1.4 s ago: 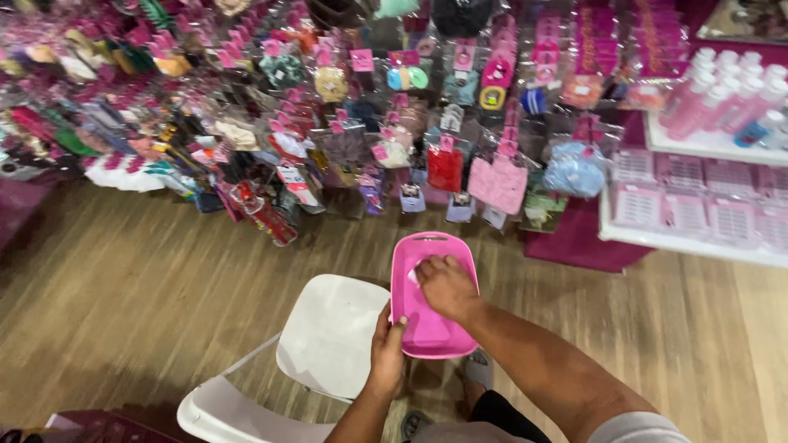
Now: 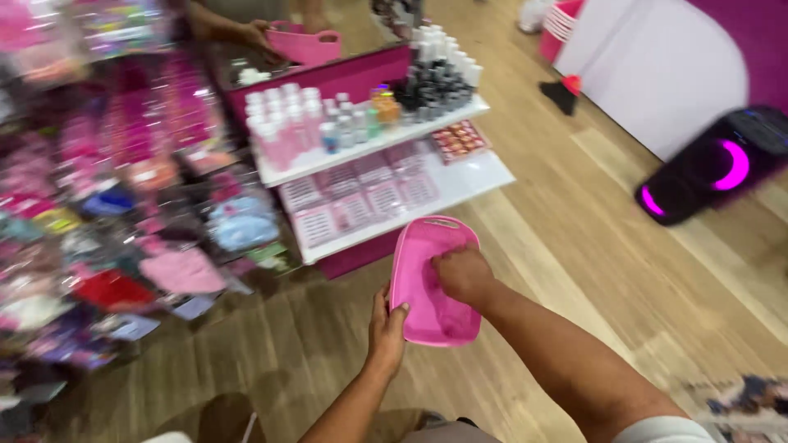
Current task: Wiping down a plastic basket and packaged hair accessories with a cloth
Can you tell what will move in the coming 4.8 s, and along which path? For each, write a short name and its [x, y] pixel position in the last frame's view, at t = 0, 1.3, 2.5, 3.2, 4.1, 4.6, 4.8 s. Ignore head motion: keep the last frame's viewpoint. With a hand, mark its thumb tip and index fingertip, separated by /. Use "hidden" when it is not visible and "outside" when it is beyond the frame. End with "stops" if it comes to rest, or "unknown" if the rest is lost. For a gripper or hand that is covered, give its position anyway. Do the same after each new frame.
pink plastic basket: [436, 282] [657, 202] [779, 122] [777, 81] outside outside outside
white wiping cloth: hidden hidden hidden [721, 105] outside outside outside
left hand: [403, 306]/[393, 282] [606, 205]/[603, 200] [732, 126]/[709, 134] [736, 82]/[723, 90] outside outside outside
right hand: [446, 274]/[447, 278] [600, 214]/[597, 213] [716, 164]/[710, 170] [718, 104]/[717, 112] outside outside outside

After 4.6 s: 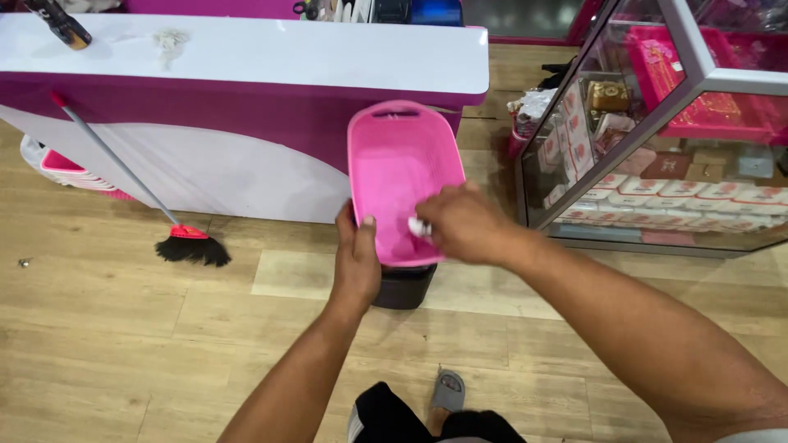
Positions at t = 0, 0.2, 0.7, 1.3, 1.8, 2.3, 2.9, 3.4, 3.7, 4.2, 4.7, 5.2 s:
pink plastic basket: [404, 182] [385, 144] [307, 82] [260, 34] [267, 19] hidden hidden hidden hidden hidden hidden hidden
white wiping cloth: [419, 226] [424, 173] [350, 110] [304, 65] [220, 95] [78, 304] outside outside outside hidden hidden hidden
left hand: [374, 213]/[355, 198] [354, 174]/[340, 168] [308, 113]/[292, 126] [278, 72]/[272, 98] [218, 110]/[199, 100] [84, 318]/[68, 321] outside outside outside unknown
right hand: [437, 236]/[426, 226] [431, 182]/[431, 172] [358, 122]/[360, 110] [310, 75]/[313, 67] [227, 99]/[227, 88] [72, 284]/[69, 295] outside outside outside unknown

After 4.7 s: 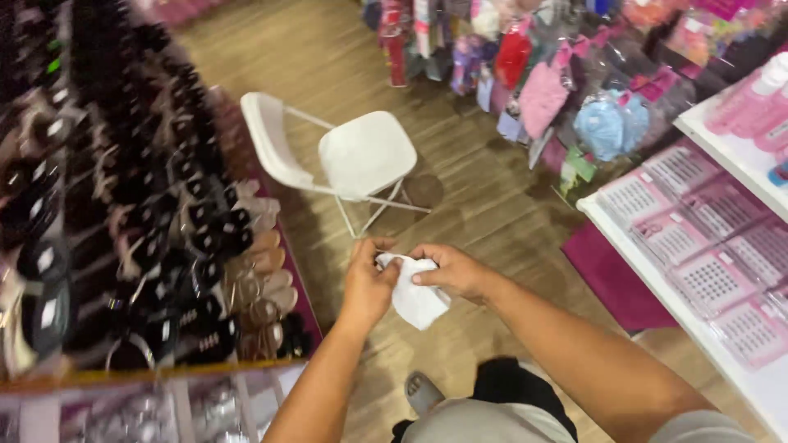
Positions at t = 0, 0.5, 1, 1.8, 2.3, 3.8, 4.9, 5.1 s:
white wiping cloth: [417, 293] [440, 165] [476, 100] [454, 87] [479, 93] [480, 160] [466, 180] [493, 189]
left hand: [398, 261]/[391, 243] [430, 159]/[428, 161] [466, 91]/[464, 95] [441, 77]/[441, 82] [465, 86]/[463, 89] [474, 162]/[479, 164] [465, 169]/[476, 170] [493, 179]/[502, 182]
right hand: [410, 285]/[405, 266] [446, 146]/[450, 148] [471, 91]/[471, 91] [459, 59]/[456, 72] [484, 66]/[482, 75] [486, 149]/[481, 148] [472, 181]/[471, 178] [499, 193]/[497, 190]

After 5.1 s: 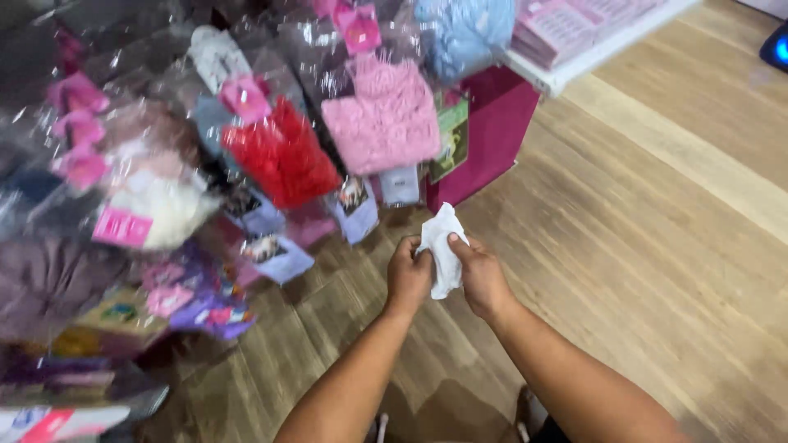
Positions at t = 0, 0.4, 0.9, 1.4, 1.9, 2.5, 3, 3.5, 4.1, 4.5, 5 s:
white wiping cloth: [442, 250] [436, 228] [465, 247] [471, 226] [470, 178] [456, 144] [474, 154] [485, 193] [441, 297] [441, 277] [445, 281]
flat green packet with pink tag: [451, 135] [451, 135] [451, 135] [451, 135] [451, 135] [452, 162] [479, 173] [472, 244] [434, 264] [435, 282] [445, 284]
left hand: [427, 249]/[425, 239] [421, 232]/[418, 224] [449, 240]/[443, 227] [460, 224]/[450, 213] [452, 173]/[433, 167] [435, 168]/[430, 165] [451, 158]/[446, 157] [464, 262]/[463, 252] [412, 277]/[440, 276] [403, 267]/[442, 275] [411, 269]/[452, 281]
right hand: [451, 240]/[441, 245] [443, 213]/[432, 216] [475, 229]/[465, 232] [478, 211]/[472, 214] [470, 166]/[466, 173] [465, 137]/[466, 135] [485, 138]/[484, 136] [503, 179]/[503, 177] [437, 345]/[425, 317] [426, 349]/[427, 286] [434, 355]/[434, 295]

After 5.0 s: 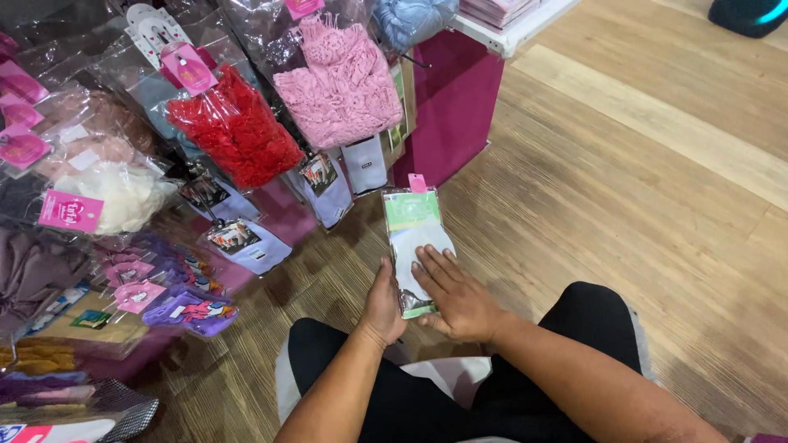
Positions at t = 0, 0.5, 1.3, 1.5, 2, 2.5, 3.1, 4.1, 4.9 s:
white wiping cloth: [420, 252] [410, 256] [411, 282] [419, 255] [434, 255] [462, 253] [475, 237] [438, 253] [416, 281]
flat green packet with pink tag: [417, 252] [401, 250] [390, 245] [409, 258] [421, 250] [426, 266] [442, 283] [424, 281] [385, 261]
left hand: [384, 244]/[427, 251] [382, 254]/[408, 250] [372, 254]/[393, 252] [395, 256]/[411, 261] [404, 269]/[421, 261] [412, 276]/[388, 251] [432, 289]/[420, 268] [416, 276]/[415, 262] [370, 261]/[375, 259]
right hand: [416, 326]/[410, 268] [415, 326]/[407, 269] [406, 355]/[398, 292] [414, 314]/[421, 258] [423, 305]/[427, 267] [428, 271]/[433, 267] [448, 248]/[452, 236] [416, 302]/[417, 272] [424, 307]/[406, 294]

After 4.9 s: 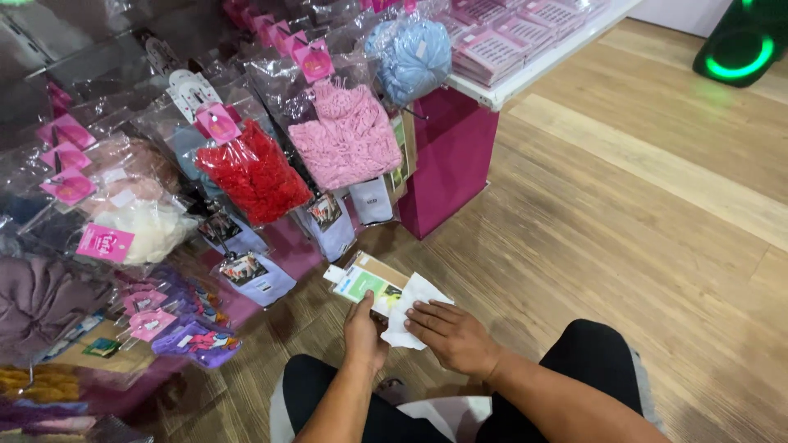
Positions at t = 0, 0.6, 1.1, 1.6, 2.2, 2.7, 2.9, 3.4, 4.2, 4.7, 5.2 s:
white wiping cloth: [415, 311] [443, 292] [450, 294] [419, 322] [421, 302] [424, 298] [423, 296] [426, 298] [415, 295] [426, 276] [425, 303]
flat green packet with pink tag: [385, 293] [400, 287] [404, 290] [404, 290] [413, 296] [409, 290] [410, 290] [407, 295] [405, 300] [423, 306] [401, 297]
left hand: [371, 292]/[376, 291] [399, 296]/[394, 294] [390, 295]/[383, 289] [388, 294]/[388, 292] [406, 296]/[401, 288] [399, 297]/[394, 282] [402, 297]/[397, 282] [395, 293]/[396, 287] [386, 297]/[391, 293] [398, 304]/[400, 294] [382, 297]/[385, 286]
right hand: [422, 338]/[405, 324] [442, 308]/[443, 293] [451, 299]/[453, 314] [406, 359]/[396, 335] [424, 336]/[414, 321] [455, 288]/[459, 262] [441, 298]/[443, 284] [433, 304]/[441, 299] [420, 333]/[426, 328] [427, 316]/[424, 278] [437, 316]/[423, 305]

